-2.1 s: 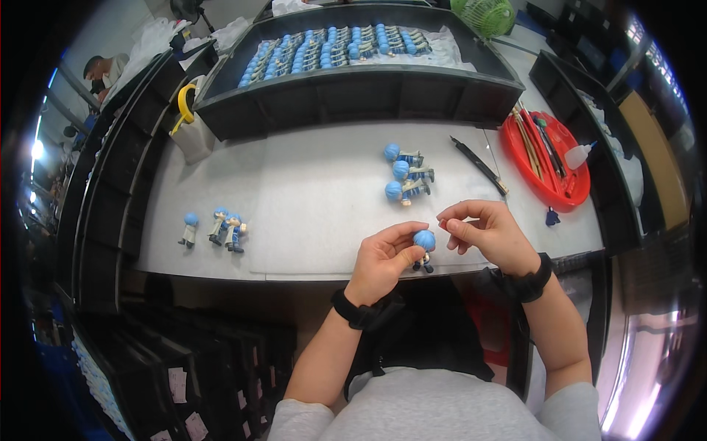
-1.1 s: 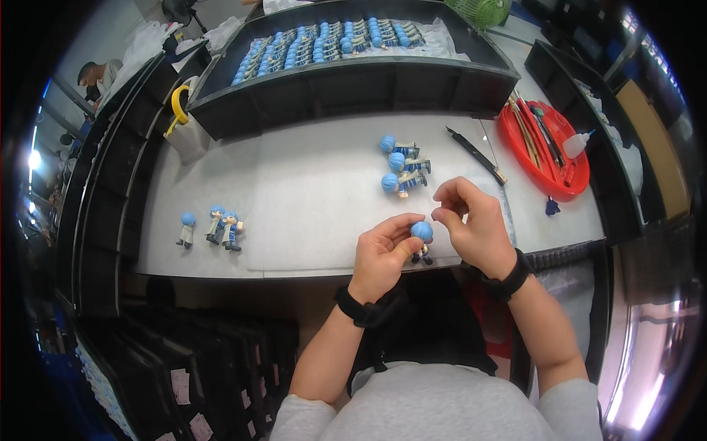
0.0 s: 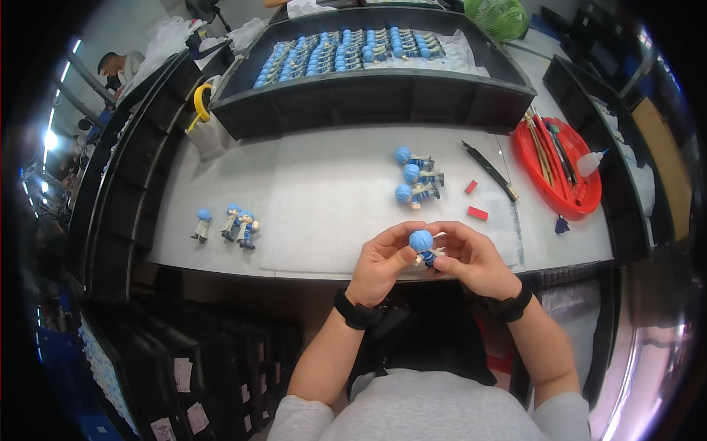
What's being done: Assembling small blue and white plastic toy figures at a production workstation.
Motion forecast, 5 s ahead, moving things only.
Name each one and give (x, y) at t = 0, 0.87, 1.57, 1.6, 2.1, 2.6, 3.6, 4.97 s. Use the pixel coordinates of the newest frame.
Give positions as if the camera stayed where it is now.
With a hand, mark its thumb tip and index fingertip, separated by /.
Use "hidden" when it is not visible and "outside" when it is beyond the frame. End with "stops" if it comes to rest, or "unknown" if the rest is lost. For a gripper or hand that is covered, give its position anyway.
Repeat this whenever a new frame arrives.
blue-haired toy figure: (423, 247) (450, 260) (531, 324) (530, 323) hidden hidden hidden hidden
blue-haired toy figure: (415, 194) (415, 194) (415, 194) (415, 194) (415, 194) (423, 213) (446, 243) (439, 229)
left hand: (415, 249)/(422, 222) (391, 255)/(389, 214) (366, 234)/(369, 210) (366, 234)/(369, 211) (415, 248)/(418, 230) (412, 216)/(408, 201) (428, 240)/(435, 220) (436, 252)/(429, 227)
right hand: (435, 259)/(425, 234) (461, 276)/(462, 246) (526, 333)/(532, 330) (525, 333)/(530, 331) (531, 334)/(532, 332) (531, 297)/(534, 287) (462, 248)/(463, 230) (488, 186)/(484, 154)

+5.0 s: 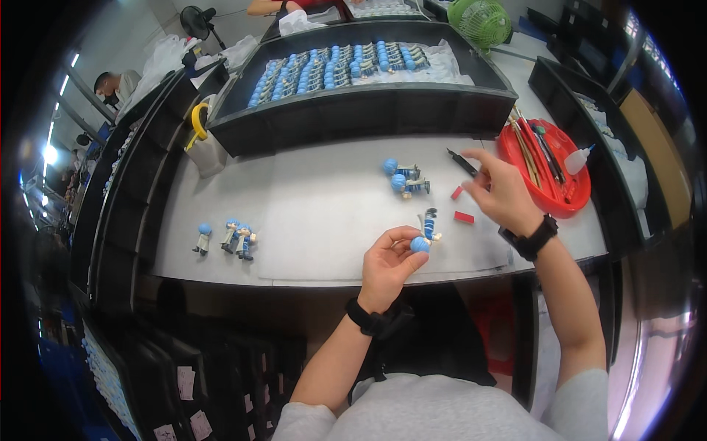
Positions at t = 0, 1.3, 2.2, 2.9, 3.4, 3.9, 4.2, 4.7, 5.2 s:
blue-haired toy figure: (425, 234) (424, 242) (426, 243) (428, 254) (422, 246) (568, 316) (524, 320) (542, 317) hidden
blue-haired toy figure: (409, 184) (409, 184) (409, 184) (409, 184) (409, 184) (409, 184) (409, 184) (401, 186) (432, 240)
left hand: (424, 256)/(416, 233) (418, 245)/(416, 222) (422, 249)/(418, 221) (432, 271)/(422, 226) (414, 265)/(420, 231) (400, 251)/(399, 226) (392, 253)/(395, 230) (390, 194)/(386, 175) (422, 236)/(424, 219)
right hand: (472, 189)/(466, 159) (432, 263)/(428, 241) (433, 263)/(430, 241) (433, 267)/(436, 244) (436, 266)/(435, 246) (563, 321)/(569, 320) (528, 328)/(534, 327) (551, 304)/(552, 299) (465, 258)/(470, 234)

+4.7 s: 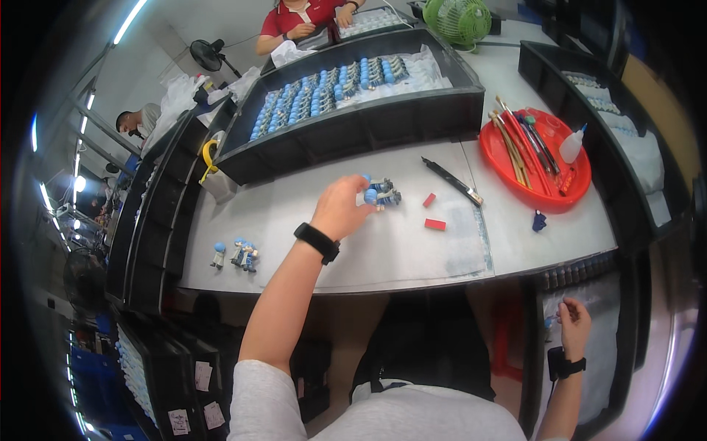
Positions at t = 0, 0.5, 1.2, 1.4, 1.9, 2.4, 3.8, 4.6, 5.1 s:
blue-haired toy figure: (381, 197) (403, 246) (395, 239) (395, 239) (396, 238) (401, 238) (392, 246) (403, 253) (407, 254)
small red block: (429, 200) (429, 200) (429, 200) (429, 200) (429, 200) (429, 200) (429, 200) (424, 229) (407, 243)
left hand: (372, 205)/(368, 188) (392, 243)/(398, 226) (393, 246)/(390, 217) (393, 247)/(389, 217) (392, 246)/(386, 224) (395, 248)/(391, 220) (394, 248)/(392, 224) (403, 257)/(405, 232) (408, 262)/(410, 238)
right hand: (561, 309)/(564, 304) (434, 262)/(438, 238) (403, 256)/(403, 241) (401, 262)/(404, 241) (400, 263)/(404, 240) (401, 264)/(409, 242) (415, 245)/(413, 229) (429, 229)/(422, 226) (410, 240)/(410, 226)

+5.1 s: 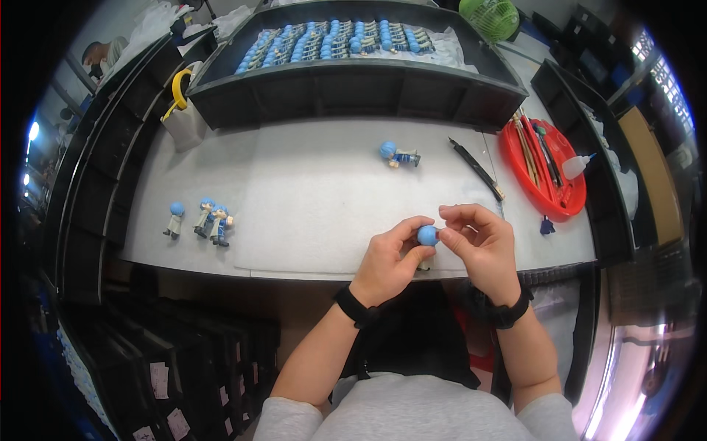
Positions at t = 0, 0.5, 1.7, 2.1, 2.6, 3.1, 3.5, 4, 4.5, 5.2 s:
small red block: (439, 232) hidden (438, 229) hidden hidden hidden hidden (448, 225) (462, 169) (459, 179)
left hand: (428, 251)/(431, 224) (428, 251)/(434, 221) (431, 248)/(434, 221) (430, 248)/(433, 225) (430, 244)/(436, 222) (432, 246)/(436, 223) (431, 246)/(435, 224) (432, 248)/(434, 224) (436, 243)/(431, 218) (255, 223)/(246, 193)
right hand: (444, 228)/(444, 213) (437, 234)/(453, 215) (441, 230)/(467, 214) (437, 228)/(462, 215) (442, 232)/(462, 219) (445, 226)/(465, 218) (445, 228)/(464, 219) (453, 222)/(476, 212) (461, 175)/(469, 161) (419, 235)/(415, 220)

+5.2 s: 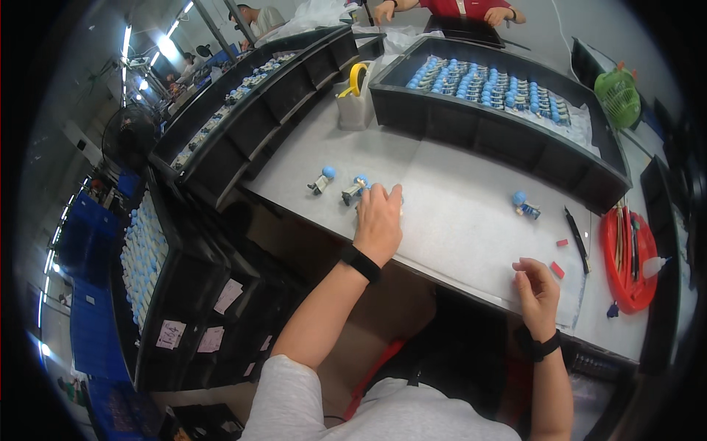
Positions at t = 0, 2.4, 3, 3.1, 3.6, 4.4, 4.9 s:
blue-haired toy figure: (321, 180) (344, 195) hidden hidden hidden hidden hidden
bunch of blue-haired toy figures: (356, 191) (356, 191) (378, 198) (380, 203) (376, 195) (280, 88) (291, 102)
left hand: (395, 214)/(398, 187) (338, 212)/(339, 198) (393, 222)/(376, 188) (394, 227)/(380, 193) (388, 223)/(382, 190) (289, 108)/(290, 88) (299, 118)/(298, 97)
right hand: (518, 276)/(519, 263) (519, 283)/(523, 269) (518, 284)/(520, 274) (519, 291)/(522, 284) (515, 301)/(516, 296) (526, 293)/(533, 290) (537, 318)/(543, 319)

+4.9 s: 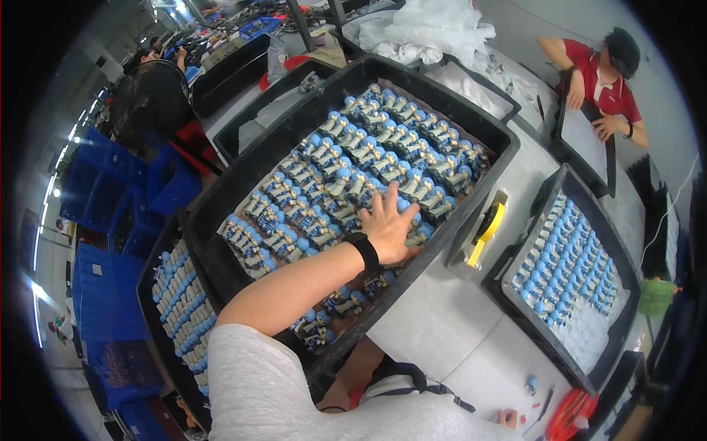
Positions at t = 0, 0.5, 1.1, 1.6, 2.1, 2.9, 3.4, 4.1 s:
bunch of blue-haired toy figures: (407, 217) (393, 209) (393, 209) (393, 209) (404, 219) hidden hidden hidden
left hand: (412, 249)/(415, 208) (313, 140)/(314, 109) (290, 168)/(295, 150) (349, 174)/(345, 163) (404, 230)/(393, 209) (450, 205)/(456, 187) (564, 321)/(574, 304) (584, 303)/(605, 280)
right hand: (503, 414)/(506, 415) (501, 413)/(505, 414) (499, 414)/(508, 409) (502, 412)/(506, 415) (501, 412)/(504, 416) (498, 409)/(500, 410) (614, 321)/(623, 306) (594, 309)/(607, 275)

